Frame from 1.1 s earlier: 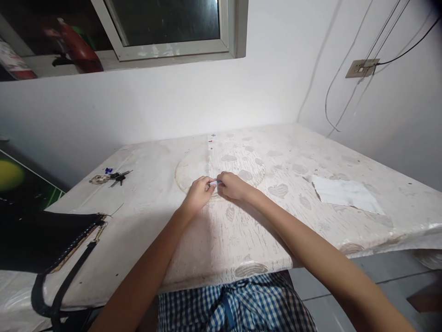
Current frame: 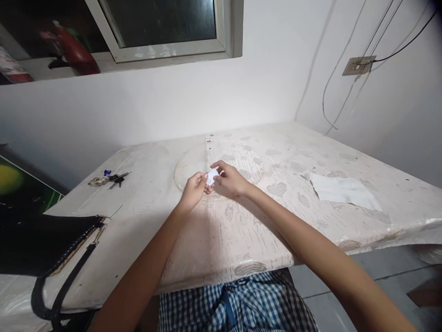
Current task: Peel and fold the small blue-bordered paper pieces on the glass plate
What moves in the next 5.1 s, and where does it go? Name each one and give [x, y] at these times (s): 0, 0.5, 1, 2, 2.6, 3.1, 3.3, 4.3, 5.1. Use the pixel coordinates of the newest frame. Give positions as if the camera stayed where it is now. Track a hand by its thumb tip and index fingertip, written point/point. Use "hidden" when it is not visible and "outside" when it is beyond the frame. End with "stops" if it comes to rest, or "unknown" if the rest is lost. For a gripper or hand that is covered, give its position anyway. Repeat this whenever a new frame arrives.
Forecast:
bunch of small blue-bordered paper pieces: [211, 176] [212, 175] [210, 176] [207, 174] [196, 179] [197, 181] [195, 179] [212, 182] [167, 154]
small stack of blue-bordered paper pieces: hidden hidden hidden [214, 183] [240, 168] [243, 173] [237, 166] [244, 173] [244, 173]
left hand: [210, 174]/[210, 180] [211, 174]/[209, 178] [212, 174]/[209, 179] [209, 176]/[206, 179] [193, 181]/[193, 183] [200, 185]/[197, 190] [197, 179]/[194, 187] [216, 177]/[219, 181] [172, 157]/[173, 150]
right hand: [217, 177]/[211, 169] [215, 176]/[211, 173] [214, 176]/[210, 173] [219, 175]/[212, 170] [246, 169]/[239, 170] [246, 180]/[239, 177] [238, 172]/[234, 164] [216, 177]/[205, 177] [217, 167]/[212, 161]

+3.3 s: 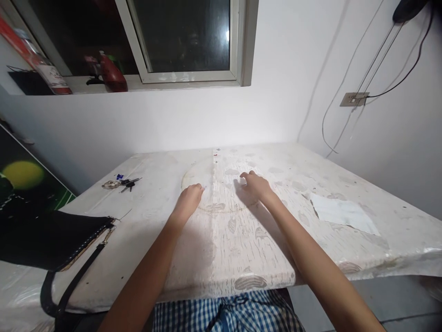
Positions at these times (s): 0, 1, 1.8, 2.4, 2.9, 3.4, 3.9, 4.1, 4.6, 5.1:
bunch of small blue-bordered paper pieces: [203, 189] [219, 193] [181, 164] [187, 187] [190, 189] [191, 191] [187, 160] [197, 166] [216, 184] [195, 171]
small stack of blue-bordered paper pieces: [243, 180] [249, 188] stops
left hand: [205, 189]/[202, 197] [223, 189]/[225, 193] [185, 167]/[186, 161] [183, 154]/[189, 154] [187, 147]/[186, 146] [176, 140]/[181, 144] [182, 164]/[188, 155] [193, 170]/[198, 164] [221, 194]/[223, 191] [199, 176]/[200, 169]
right hand: [243, 186]/[240, 178] [223, 189]/[213, 188] [225, 179]/[221, 174] [226, 179]/[220, 175] [226, 179]/[219, 175] [226, 179]/[219, 176] [226, 180]/[219, 177] [222, 181]/[217, 176] [215, 185]/[214, 181] [217, 181]/[218, 174]

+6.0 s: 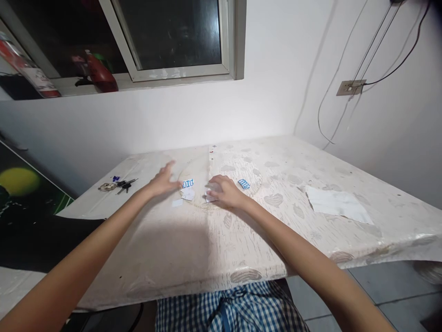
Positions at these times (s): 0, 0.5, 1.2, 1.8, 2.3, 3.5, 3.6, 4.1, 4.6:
bunch of small blue-bordered paper pieces: [187, 190] [194, 196] [189, 192] [195, 189] [191, 196] [195, 194] [196, 193] [198, 184] [203, 192]
left hand: [184, 184]/[174, 163] [195, 203]/[196, 199] [184, 208]/[186, 196] [184, 189]/[184, 183] [193, 201]/[196, 196] [200, 199]/[203, 195] [199, 197]/[202, 196] [188, 184]/[192, 174] [199, 196]/[192, 173]
right hand: [208, 193]/[208, 182] [209, 195]/[201, 194] [190, 201]/[187, 195] [202, 177]/[197, 175] [196, 201]/[193, 195] [202, 198]/[203, 195] [203, 194]/[204, 194] [204, 175]/[204, 180] [203, 181]/[203, 168]

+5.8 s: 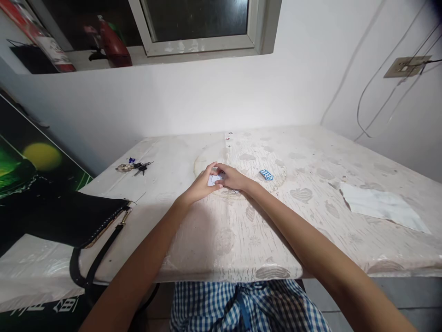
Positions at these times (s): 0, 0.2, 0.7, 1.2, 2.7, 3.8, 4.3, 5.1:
bunch of small blue-bordered paper pieces: [216, 178] [217, 177] [222, 179] [217, 182] [217, 147] [230, 187] stops
left hand: [222, 186]/[218, 162] [220, 185]/[217, 159] [218, 180]/[213, 163] [221, 186]/[221, 170] [207, 143]/[210, 144] [204, 173]/[203, 159] [199, 172]/[195, 159] [197, 170]/[193, 160]
right hand: [217, 183]/[212, 169] [220, 182]/[212, 164] [226, 165]/[223, 153] [225, 187]/[216, 181] [221, 151]/[216, 137] [265, 174]/[259, 170] [277, 174]/[267, 169] [272, 176]/[268, 175]

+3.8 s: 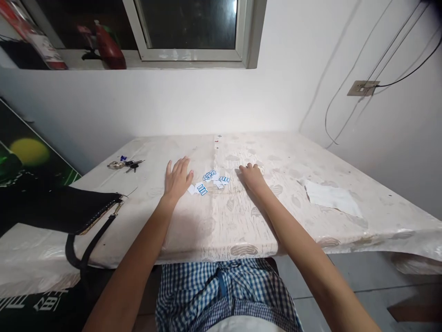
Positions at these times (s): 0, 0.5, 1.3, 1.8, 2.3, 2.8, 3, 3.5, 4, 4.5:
bunch of small blue-bordered paper pieces: [209, 181] [209, 181] [209, 181] [209, 181] [209, 181] [209, 181] [209, 181] [221, 170] [222, 170] [222, 174]
small stack of blue-bordered paper pieces: hidden [248, 172] [248, 169] [247, 168] [245, 169] [229, 165] [223, 163] hidden hidden hidden
left hand: [191, 172]/[191, 159] [187, 170]/[184, 159] [186, 169]/[182, 160] [187, 169]/[183, 160] [187, 170]/[183, 160] [214, 168]/[214, 160] [226, 164]/[224, 160] [222, 167]/[218, 165] [222, 166]/[219, 169] [222, 166]/[222, 170]
right hand: [245, 173]/[241, 170] [255, 174]/[248, 169] [252, 176]/[248, 174] [256, 172]/[247, 168] [255, 176]/[246, 167] [232, 165]/[228, 159] [225, 165]/[222, 162] [220, 169]/[217, 163] [218, 168]/[223, 171] [218, 170]/[221, 176]

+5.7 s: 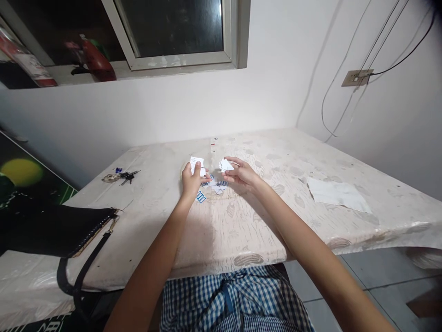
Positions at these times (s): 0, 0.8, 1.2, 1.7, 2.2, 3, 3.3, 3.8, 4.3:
bunch of small blue-bordered paper pieces: [209, 175] [212, 188] [210, 186] [212, 185] [213, 186] [212, 186] [212, 190] [210, 189] [214, 186]
left hand: [202, 161]/[201, 165] [200, 160]/[201, 150] [215, 192]/[214, 183] [212, 179]/[211, 171] [208, 182]/[211, 172] [208, 171]/[209, 162] [212, 180]/[210, 165] [214, 186]/[216, 174] [205, 168]/[206, 160]
right hand: [227, 173]/[225, 160] [226, 161]/[222, 159] [217, 192]/[209, 185] [221, 175]/[216, 169] [216, 181]/[214, 172] [225, 174]/[217, 168] [214, 189]/[213, 172] [216, 188]/[208, 179] [224, 170]/[220, 164]

